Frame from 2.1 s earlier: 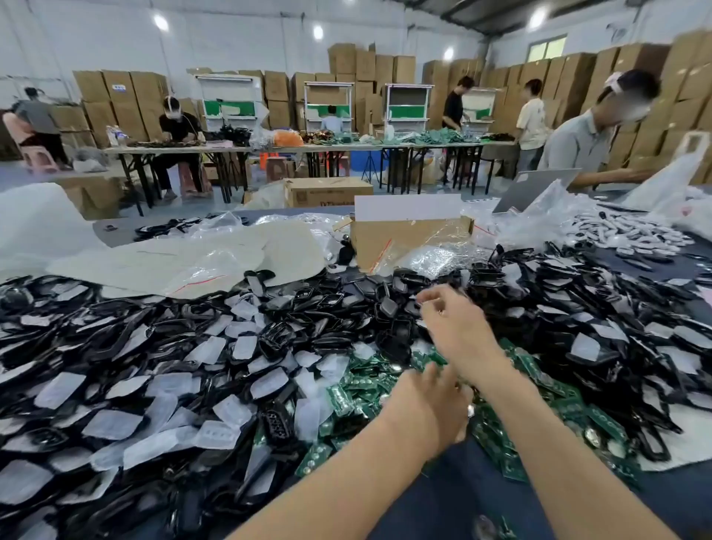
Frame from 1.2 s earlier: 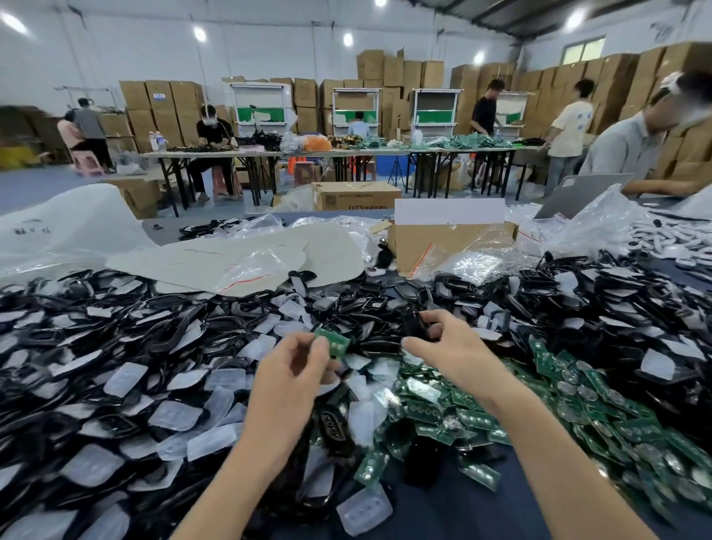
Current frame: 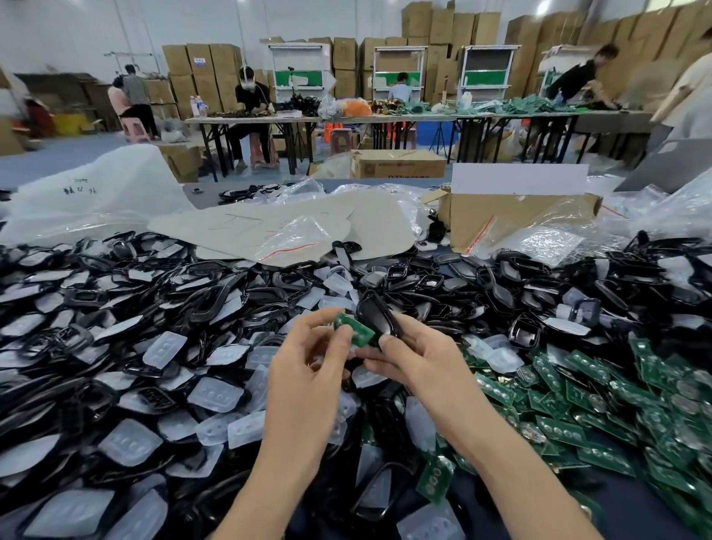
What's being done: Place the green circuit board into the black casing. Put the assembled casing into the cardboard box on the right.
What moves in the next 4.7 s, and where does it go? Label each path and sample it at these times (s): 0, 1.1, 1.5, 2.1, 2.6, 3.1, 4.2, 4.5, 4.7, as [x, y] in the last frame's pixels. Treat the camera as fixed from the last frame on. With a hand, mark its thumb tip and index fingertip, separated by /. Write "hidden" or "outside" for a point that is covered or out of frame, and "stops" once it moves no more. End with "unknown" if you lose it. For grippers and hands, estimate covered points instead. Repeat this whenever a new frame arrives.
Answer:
green circuit board: [354, 330] [354, 332] [352, 330] [374, 332] [476, 290] [448, 295] outside stops
black casing shell: [378, 317] [361, 325] [358, 326] [376, 330] [475, 290] [446, 296] outside stops
left hand: [345, 329]/[346, 314] [347, 326]/[347, 313] [347, 328]/[342, 307] [363, 333]/[356, 322] [444, 421]/[433, 378] [393, 372]/[393, 364] [104, 395]/[124, 389] [141, 367]/[153, 378] [119, 326]/[130, 335]
right hand: [381, 337]/[363, 313] [358, 346]/[345, 324] [357, 347]/[344, 327] [384, 330]/[369, 322] [474, 295]/[472, 281] [438, 302]/[443, 281] [252, 475]/[267, 471] [223, 373]/[226, 376] [217, 342]/[219, 347]

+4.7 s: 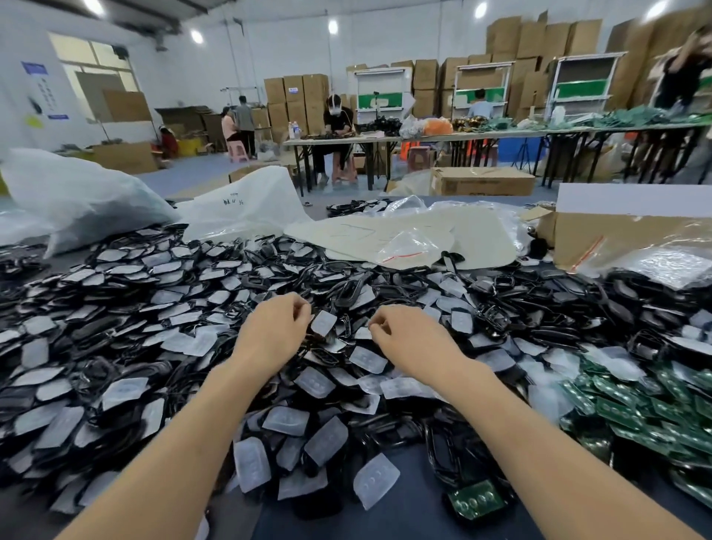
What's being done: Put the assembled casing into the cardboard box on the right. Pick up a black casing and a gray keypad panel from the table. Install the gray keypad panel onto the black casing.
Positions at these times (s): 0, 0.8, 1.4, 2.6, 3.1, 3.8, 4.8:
black casing with gray keypad panel: hidden hidden hidden [267, 299] [300, 276] [487, 318] [505, 330]
left hand: [306, 300]/[308, 308] [244, 288]/[237, 304] [275, 292]/[276, 298] [272, 309]/[260, 307] [301, 286]/[296, 282] [488, 313]/[490, 303] [494, 329]/[500, 329]
right hand: [374, 319]/[370, 324] [327, 274]/[317, 276] [332, 276]/[324, 276] [337, 278]/[327, 279] [335, 276]/[325, 288] [491, 314]/[475, 311] [506, 328]/[500, 316]

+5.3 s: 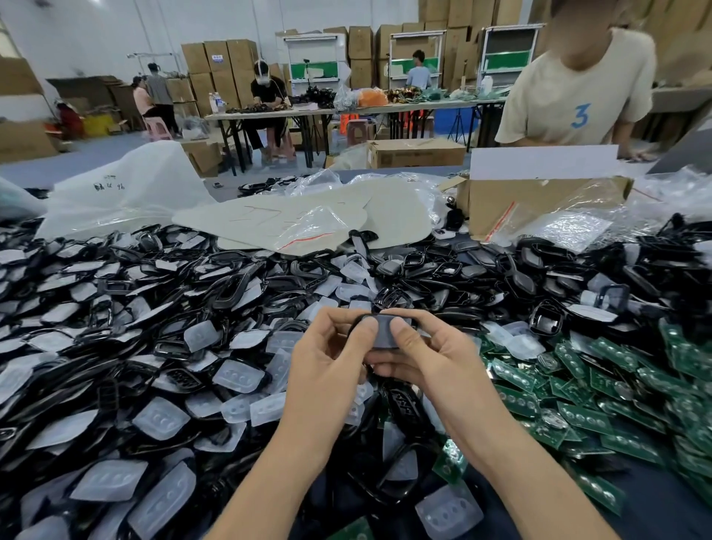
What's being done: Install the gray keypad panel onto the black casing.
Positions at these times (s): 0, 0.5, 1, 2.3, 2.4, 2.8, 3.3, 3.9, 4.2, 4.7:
left hand: [371, 320]/[373, 325] [360, 321]/[364, 318] [382, 369]/[406, 348] [335, 319]/[353, 309] [352, 319]/[362, 314] [367, 324]/[376, 325] [373, 330]/[384, 324] [367, 327]/[374, 318] [370, 329]/[375, 321] [372, 328]/[384, 320]
right hand: [393, 322]/[377, 315] [393, 328]/[386, 335] [404, 322]/[400, 331] [403, 325]/[394, 329] [395, 329]/[386, 332] [386, 325]/[368, 318] [388, 321]/[373, 318] [398, 322]/[377, 316] [397, 324]/[377, 318] [398, 320]/[375, 322]

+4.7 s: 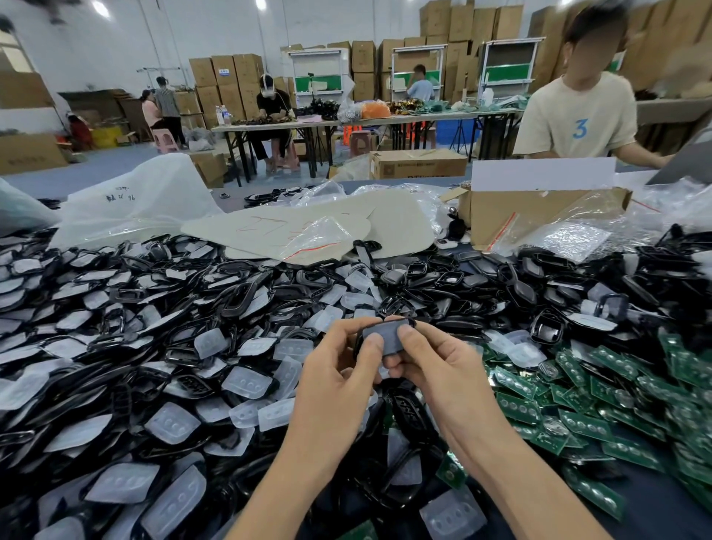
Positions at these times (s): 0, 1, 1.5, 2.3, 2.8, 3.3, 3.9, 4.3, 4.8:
black casing with gray keypad panel: [385, 336] [384, 344] [385, 334] [394, 346] [400, 345] [409, 352] [390, 358] [395, 355] [398, 355]
left hand: [376, 335]/[388, 328] [359, 347]/[372, 341] [388, 340]/[379, 340] [383, 348]/[391, 333] [371, 341]/[390, 324] [379, 343]/[394, 334] [364, 339]/[379, 336] [378, 343]/[388, 338] [381, 344]/[389, 341]
right hand: [402, 327]/[379, 330] [402, 355]/[407, 343] [394, 334]/[385, 315] [390, 339]/[370, 337] [392, 338]/[374, 331] [394, 338]/[376, 339] [383, 344]/[360, 328] [387, 341]/[363, 334] [387, 340]/[375, 331]

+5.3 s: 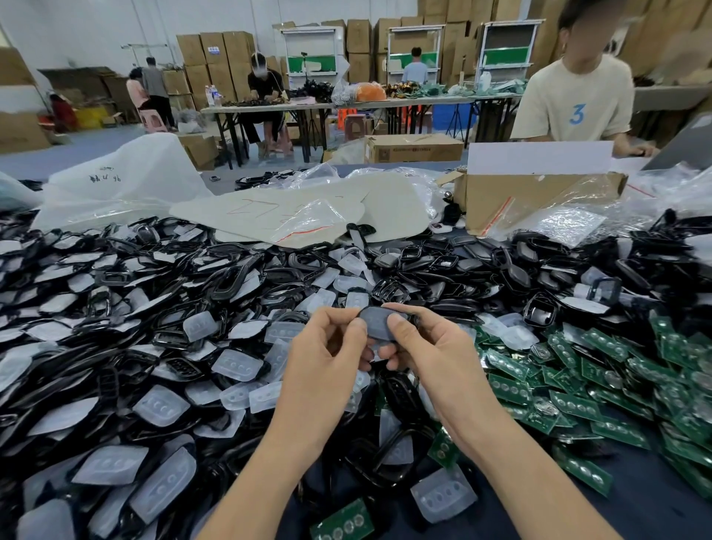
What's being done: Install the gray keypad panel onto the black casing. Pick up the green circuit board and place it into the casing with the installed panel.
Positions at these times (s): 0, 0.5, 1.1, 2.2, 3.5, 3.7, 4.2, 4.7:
green circuit board: [343, 523] [343, 523] [343, 523] [343, 523] [343, 523] [323, 525] [406, 361] [391, 308]
black casing shell: [345, 526] [345, 526] [345, 526] [345, 526] [345, 526] [325, 527] [407, 360] [389, 307]
black casing with gray keypad panel: [380, 323] [380, 328] [383, 323] [379, 323] [296, 359] [294, 367] [319, 341] [351, 290]
left hand: [359, 321]/[365, 319] [365, 327]/[371, 322] [369, 321]/[369, 322] [366, 321]/[376, 307] [282, 364]/[279, 361] [281, 374]/[274, 367] [306, 350]/[303, 344] [340, 296]/[337, 295]
right hand: [388, 317]/[378, 310] [382, 336]/[378, 307] [387, 317]/[372, 311] [384, 319]/[384, 308] [333, 501]/[324, 465] [320, 538]/[313, 487] [406, 352]/[395, 346] [390, 310]/[385, 296]

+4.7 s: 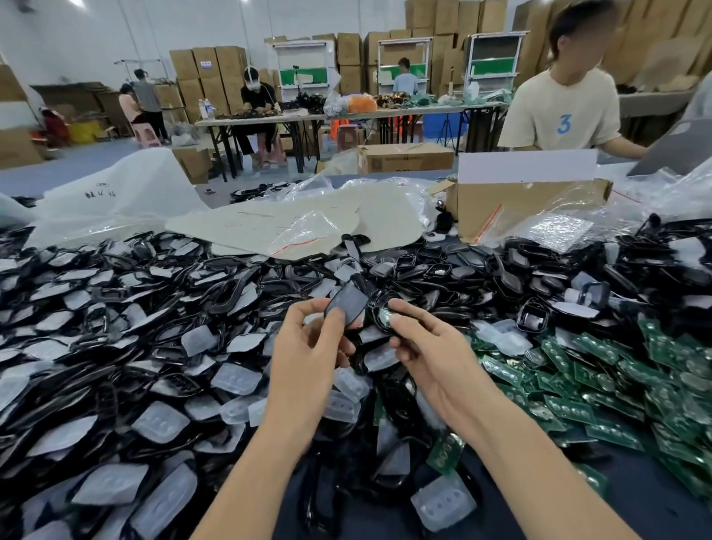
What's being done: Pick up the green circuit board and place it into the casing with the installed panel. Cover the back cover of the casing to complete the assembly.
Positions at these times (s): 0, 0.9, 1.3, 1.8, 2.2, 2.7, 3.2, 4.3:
black casing shell: [385, 317] [393, 324] [392, 322] [396, 317] [378, 330] [377, 334] [389, 321] [386, 324]
black casing with gray keypad panel: [347, 302] [363, 310] [367, 311] [382, 329] [373, 337] [373, 340] [387, 327] [383, 329]
left hand: [337, 308]/[334, 307] [355, 314]/[350, 317] [358, 318]/[352, 322] [374, 333]/[385, 325] [385, 344]/[385, 326] [381, 342]/[380, 326] [386, 341]/[381, 320] [359, 334]/[372, 322]
right hand: [387, 320]/[381, 307] [378, 327]/[376, 331] [368, 327]/[368, 327] [384, 318]/[369, 321] [391, 301]/[368, 316] [391, 307]/[363, 322] [410, 296]/[373, 315] [373, 339]/[367, 321]

